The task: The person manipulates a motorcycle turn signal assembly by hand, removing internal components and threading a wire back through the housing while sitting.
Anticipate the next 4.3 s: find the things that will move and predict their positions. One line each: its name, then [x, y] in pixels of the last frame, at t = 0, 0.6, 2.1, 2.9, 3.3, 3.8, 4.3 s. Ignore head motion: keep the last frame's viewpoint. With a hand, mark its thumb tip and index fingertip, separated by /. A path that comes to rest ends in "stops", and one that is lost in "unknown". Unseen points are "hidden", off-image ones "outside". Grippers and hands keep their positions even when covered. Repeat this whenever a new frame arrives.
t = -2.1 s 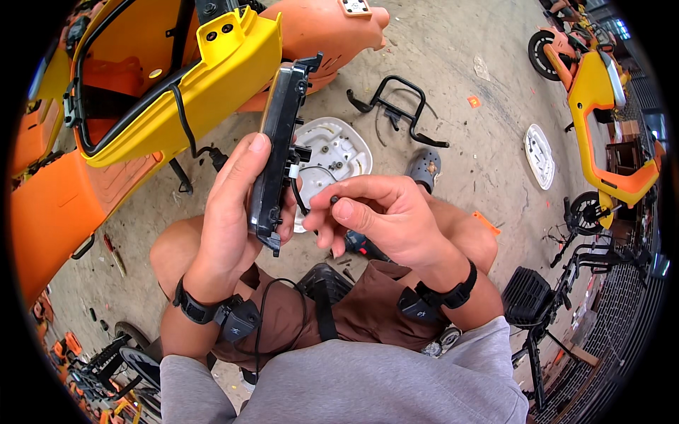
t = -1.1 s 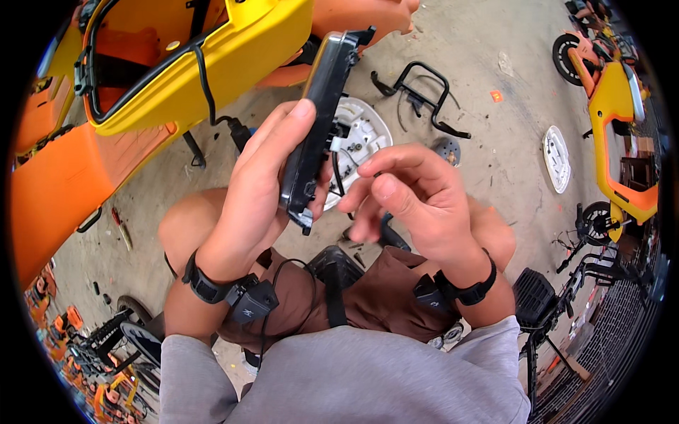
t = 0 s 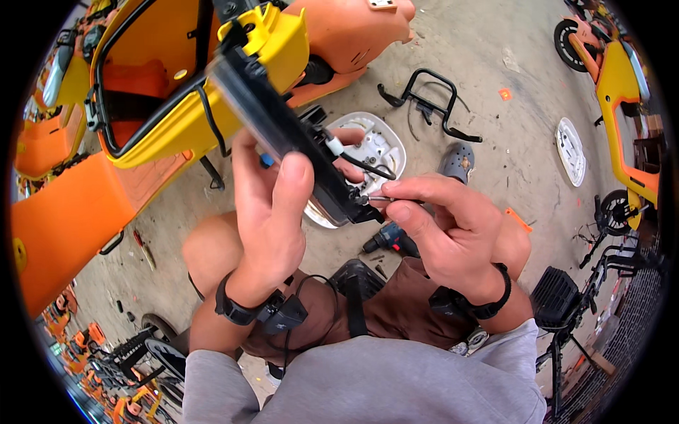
black turn signal light assembly with wire: [284, 136] [275, 190] [265, 186] [287, 170] [305, 171] [309, 174] [323, 187]
small metal screwdriver bit: [390, 199] [402, 209] [379, 204] [375, 214] [368, 217] [370, 222] [371, 239]
left hand: [298, 152]/[289, 114] [362, 216]/[253, 101] [365, 217]/[281, 98] [354, 228]/[318, 121] [353, 222]/[322, 131] [343, 218]/[333, 146] [338, 219]/[350, 168]
right hand: [393, 208]/[391, 192] [401, 216]/[412, 198] [391, 205]/[374, 199] [387, 211]/[372, 209] [383, 215]/[370, 211] [382, 232]/[374, 215] [398, 239]/[380, 240]

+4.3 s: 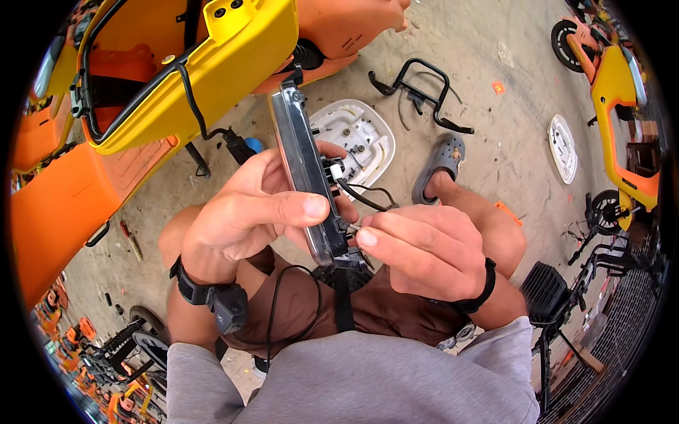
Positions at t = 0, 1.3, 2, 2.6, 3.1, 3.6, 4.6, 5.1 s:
black turn signal light assembly with wire: [308, 172] [287, 149] [288, 164] [289, 154] [285, 158] [281, 163] [282, 160] [271, 155]
small metal screwdriver bit: [359, 228] [353, 203] [357, 230] [347, 211] [342, 218] [342, 233] [352, 237] [346, 219]
left hand: [323, 205]/[338, 152] [324, 193]/[306, 127] [320, 221]/[314, 137] [324, 201]/[312, 134] [321, 214]/[314, 137] [316, 224]/[315, 139] [318, 220]/[314, 134] [314, 213]/[303, 126]
right hand: [387, 229]/[368, 229] [358, 213]/[354, 194] [359, 208]/[348, 230] [354, 214]/[351, 212] [351, 218]/[343, 217] [351, 232]/[343, 224] [361, 235]/[354, 228] [359, 223]/[353, 208]

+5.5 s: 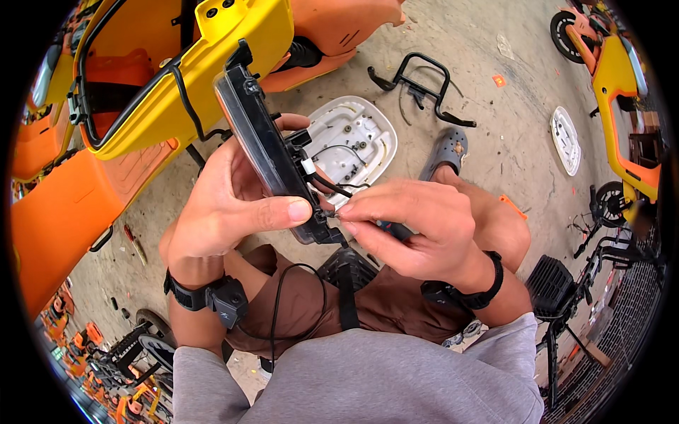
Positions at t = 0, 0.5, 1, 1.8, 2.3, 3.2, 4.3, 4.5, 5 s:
black turn signal light assembly with wire: [268, 154] [273, 154] [280, 157] [281, 162] [281, 158] [275, 151] [322, 157] stops
small metal screwdriver bit: [344, 217] [335, 217] [336, 222] [341, 219] [345, 216] [337, 209] [328, 209] [325, 211] [319, 216]
left hand: [311, 209]/[297, 123] [312, 210]/[301, 129] [317, 216]/[308, 135] [313, 224]/[316, 139] [317, 218]/[312, 135] [312, 206]/[301, 123] [329, 155]/[324, 161] [330, 153]/[329, 160] [331, 162]/[329, 157]
right hand: [355, 223]/[352, 208] [346, 222]/[341, 209] [346, 222]/[338, 214] [354, 210]/[340, 215] [361, 207]/[347, 209] [347, 216]/[336, 194] [340, 215]/[339, 201] [346, 210]/[336, 201] [334, 219]/[329, 209]

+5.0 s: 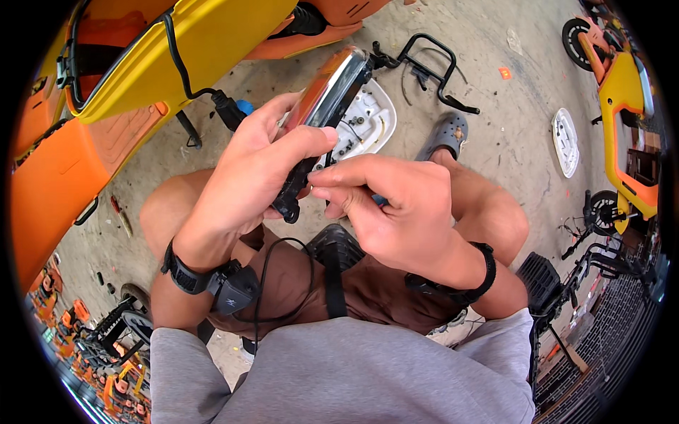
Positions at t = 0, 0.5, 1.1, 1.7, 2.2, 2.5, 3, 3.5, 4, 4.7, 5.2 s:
black turn signal light assembly with wire: [320, 123] [327, 114] [316, 111] [316, 109] [314, 102] [310, 99] [313, 97] [312, 94] [319, 95] [319, 97] [306, 89]
small metal screwdriver bit: [314, 187] [320, 188] [322, 183] [320, 177] [324, 174] [322, 183] [348, 183] [353, 185] [359, 186] [359, 190] [356, 176]
left hand: [333, 126]/[330, 123] [339, 129]/[341, 111] [319, 120]/[332, 97] [324, 121]/[325, 112] [324, 122]/[323, 110] [318, 113]/[323, 88] [326, 123]/[324, 88] [332, 127]/[315, 79] [341, 133]/[323, 78] [343, 136]/[321, 78] [323, 117]/[312, 80]
right hand: [331, 191]/[326, 179] [334, 181]/[323, 175] [337, 186]/[323, 173] [331, 183]/[322, 166] [335, 182]/[320, 167] [329, 188]/[316, 172] [329, 193]/[327, 167] [323, 192]/[334, 171] [330, 190]/[346, 176] [332, 199]/[347, 181] [342, 193]/[339, 149]

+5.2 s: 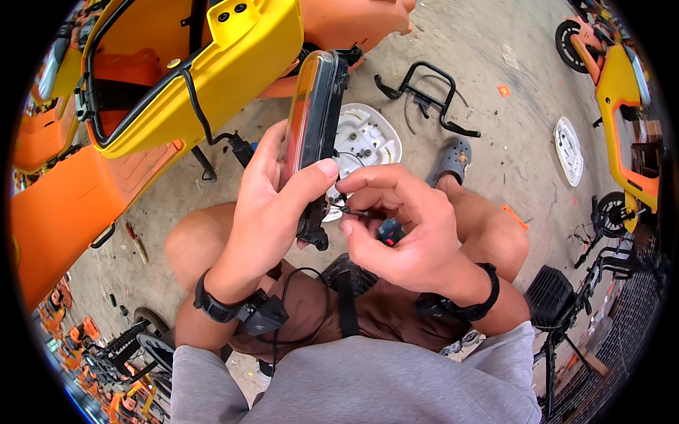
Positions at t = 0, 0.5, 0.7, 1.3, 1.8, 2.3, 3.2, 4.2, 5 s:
black turn signal light assembly with wire: [314, 138] [313, 136] [309, 135] [306, 133] [303, 131] [299, 130] [298, 131] [308, 142] [327, 163]
small metal screwdriver bit: [361, 213] [349, 216] [353, 214] [352, 214] [348, 202] [342, 204] [339, 204] [332, 209] [333, 223]
left hand: [330, 165]/[318, 127] [326, 160]/[317, 126] [323, 157]/[313, 125] [320, 154]/[312, 121] [315, 151]/[306, 117] [314, 151]/[309, 131] [312, 153]/[306, 137] [325, 160]/[318, 139] [335, 168]/[349, 144]
right hand: [349, 228]/[345, 191] [350, 232]/[354, 210] [349, 233]/[354, 204] [356, 226]/[357, 199] [365, 200]/[348, 195] [369, 185]/[334, 190] [357, 205]/[340, 194] [347, 219]/[347, 206] [350, 222]/[340, 212]

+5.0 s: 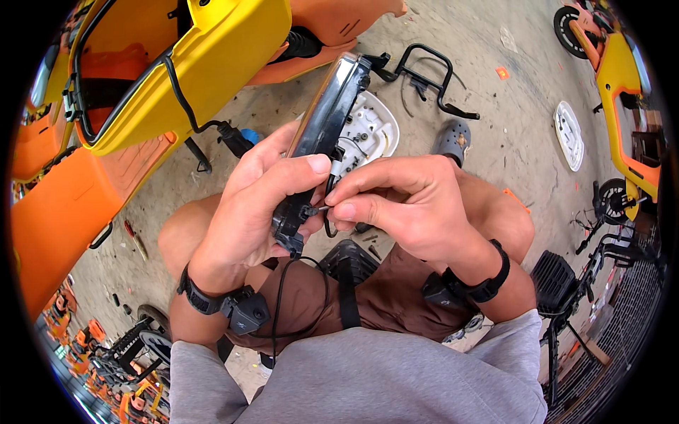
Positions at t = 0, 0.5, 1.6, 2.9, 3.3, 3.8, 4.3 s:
small metal screwdriver bit: [326, 208] [326, 223] [327, 207] [326, 220] stops
left hand: [324, 148]/[341, 124] [315, 146]/[341, 126] [338, 166]/[335, 135] [335, 173]/[333, 118] [332, 169]/[333, 118] [336, 163]/[330, 112] [328, 171]/[335, 119]
right hand: [343, 206]/[332, 196] [344, 214]/[333, 203] [357, 213]/[346, 205] [336, 208]/[320, 217] [336, 207]/[318, 216] [339, 207]/[321, 217] [342, 206]/[324, 221]

